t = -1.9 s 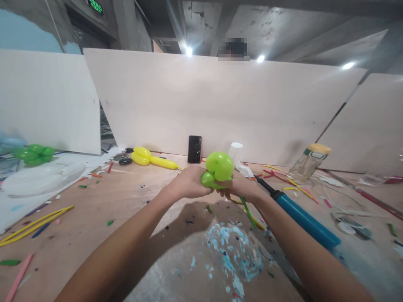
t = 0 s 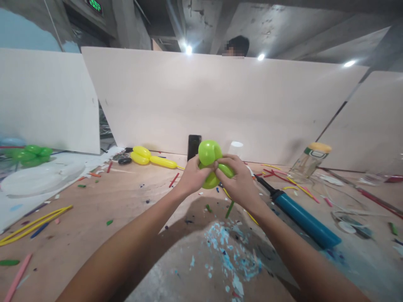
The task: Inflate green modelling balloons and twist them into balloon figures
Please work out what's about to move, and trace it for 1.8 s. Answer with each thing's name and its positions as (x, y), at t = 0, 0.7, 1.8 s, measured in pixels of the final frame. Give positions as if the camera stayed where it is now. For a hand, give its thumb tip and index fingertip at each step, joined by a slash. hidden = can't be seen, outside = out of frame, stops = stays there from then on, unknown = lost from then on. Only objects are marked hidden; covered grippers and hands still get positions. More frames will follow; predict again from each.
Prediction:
lime green modelling balloon: (212, 165) (212, 164) (203, 166)
left hand: (218, 164)/(216, 162) (216, 162)/(215, 161) (198, 170)/(191, 153)
right hand: (219, 169)/(215, 163) (219, 167)/(219, 157) (220, 180)/(213, 180)

